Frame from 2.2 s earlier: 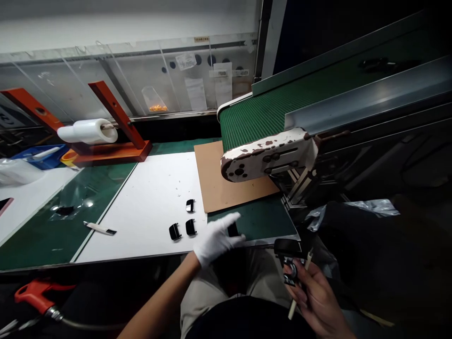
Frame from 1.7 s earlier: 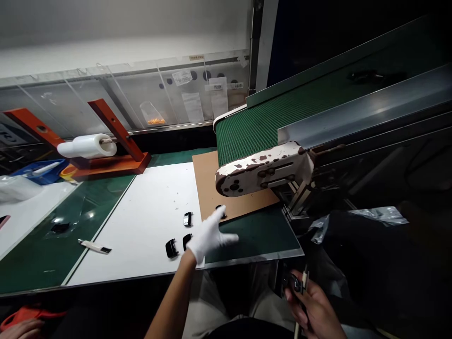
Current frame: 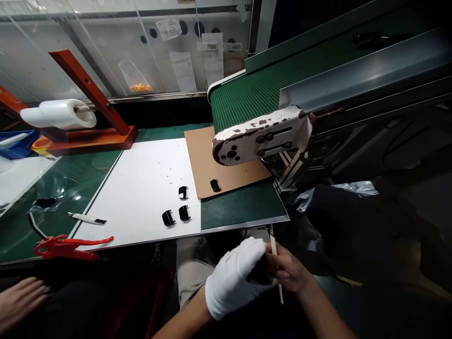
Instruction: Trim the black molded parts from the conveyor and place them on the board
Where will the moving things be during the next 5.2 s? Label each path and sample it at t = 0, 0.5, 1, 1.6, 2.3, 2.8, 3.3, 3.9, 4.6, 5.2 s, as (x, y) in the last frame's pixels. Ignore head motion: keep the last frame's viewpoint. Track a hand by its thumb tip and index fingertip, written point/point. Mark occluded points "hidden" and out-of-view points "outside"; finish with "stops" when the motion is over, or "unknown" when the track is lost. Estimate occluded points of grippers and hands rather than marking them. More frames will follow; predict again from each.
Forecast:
trimming knife with pale handle: (276, 262) (276, 250) (345, 224) hidden hidden (314, 248) (308, 247) (312, 247) (310, 247) hidden
glossy black molded part: (260, 270) (256, 255) (252, 239) (266, 260) (270, 261) (267, 259) (263, 252) (263, 256) (261, 252) (257, 250)
left hand: (266, 277)/(265, 242) (253, 256)/(258, 230) (266, 256)/(250, 213) (286, 276)/(259, 216) (291, 280)/(266, 221) (287, 271)/(261, 220) (283, 268)/(255, 215) (284, 269)/(257, 216) (278, 260)/(254, 216) (275, 277)/(246, 212)
right hand: (263, 252)/(259, 261) (270, 248)/(266, 246) (332, 220)/(322, 218) (267, 313)/(277, 254) (269, 301)/(273, 244) (267, 295)/(275, 249) (262, 290)/(272, 249) (259, 294)/(272, 245) (262, 286)/(272, 246) (248, 286)/(265, 251)

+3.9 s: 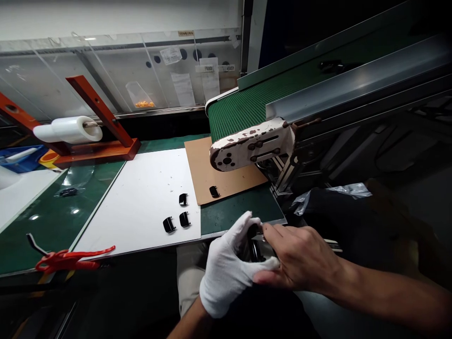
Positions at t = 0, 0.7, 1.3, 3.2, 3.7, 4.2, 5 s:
trimming knife with pale handle: (300, 239) (299, 240) hidden hidden hidden (279, 241) hidden
glossy black molded part: (214, 192) (214, 192) (214, 192) (214, 192) (221, 197) (228, 202) (256, 233)
glossy black molded part: (254, 246) (254, 244) (247, 239) (161, 204) stops
left hand: (276, 261)/(251, 214) (271, 254)/(249, 216) (266, 266)/(241, 212) (164, 200)/(162, 196) (222, 191)/(220, 184) (240, 210)/(223, 181) (280, 256)/(246, 194)
right hand: (253, 281)/(266, 242) (256, 275)/(267, 243) (243, 275)/(259, 246) unknown

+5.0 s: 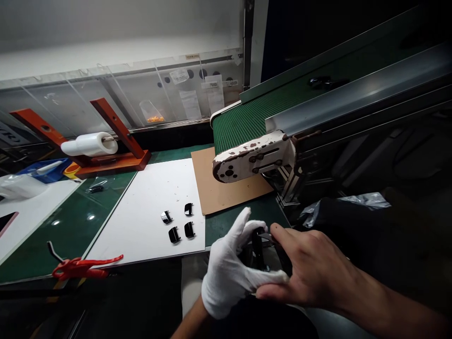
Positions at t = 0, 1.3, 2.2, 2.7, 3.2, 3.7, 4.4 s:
trimming knife with pale handle: hidden (300, 244) (296, 245) (303, 244) (309, 243) (316, 245) (314, 244)
glossy black molded part: (257, 250) (251, 238) (250, 244) (257, 251) (259, 250) (259, 248) (257, 244)
left hand: (282, 275)/(246, 208) (271, 254)/(242, 207) (280, 268)/(238, 206) (290, 276)/(249, 204) (283, 270)/(253, 203) (277, 266)/(252, 206) (281, 267)/(247, 208)
right hand: (255, 297)/(273, 249) (251, 269)/(267, 246) (275, 229)/(281, 259) (263, 310)/(277, 254) (264, 308)/(275, 249) (260, 294)/(277, 248) (256, 282)/(276, 251)

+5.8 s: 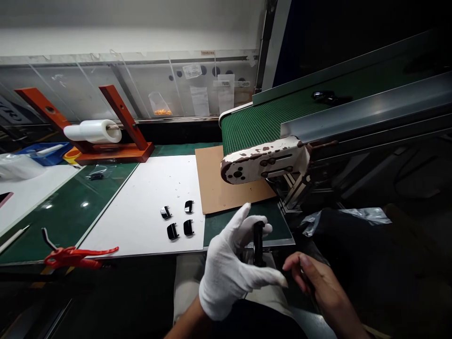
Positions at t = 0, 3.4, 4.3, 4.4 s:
glossy black molded part: (258, 244) hidden (153, 234) (153, 234)
glossy black molded part: (319, 96) hidden hidden (259, 255)

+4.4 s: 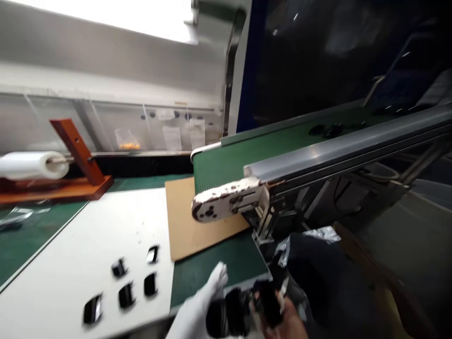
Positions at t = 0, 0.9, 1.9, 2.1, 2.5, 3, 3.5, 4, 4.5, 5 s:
trimming knife with pale handle: hidden (275, 316) outside outside outside (286, 338) (275, 331) (277, 334) outside outside
glossy black molded part: (236, 313) (239, 334) (240, 323) (242, 326) outside (199, 249) stops
glossy black molded part: (268, 301) (269, 311) (269, 313) (267, 314) (264, 315) (260, 317) (249, 319) (248, 332) outside outside
black plastic runner: (252, 303) (254, 319) (256, 315) (260, 315) (268, 314) (277, 313) (264, 310) (261, 322) hidden hidden
left hand: (232, 315)/(224, 255) outside/(238, 283) outside/(233, 288) outside/(237, 289) outside (206, 247)/(203, 241) outside/(252, 280) outside/(255, 295) outside/(243, 309) outside

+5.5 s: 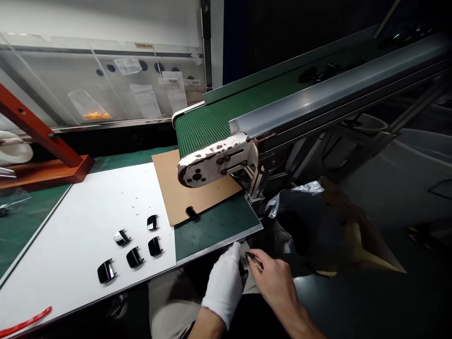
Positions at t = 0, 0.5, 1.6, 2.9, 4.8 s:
trimming knife with pale handle: (257, 263) hidden hidden (281, 257) (252, 297)
glossy black molded part: (242, 270) (230, 255) (243, 274) (240, 270) hidden
left hand: (234, 269)/(240, 244) (247, 269)/(227, 224) (262, 296)/(233, 230) (258, 287)/(233, 231) unknown

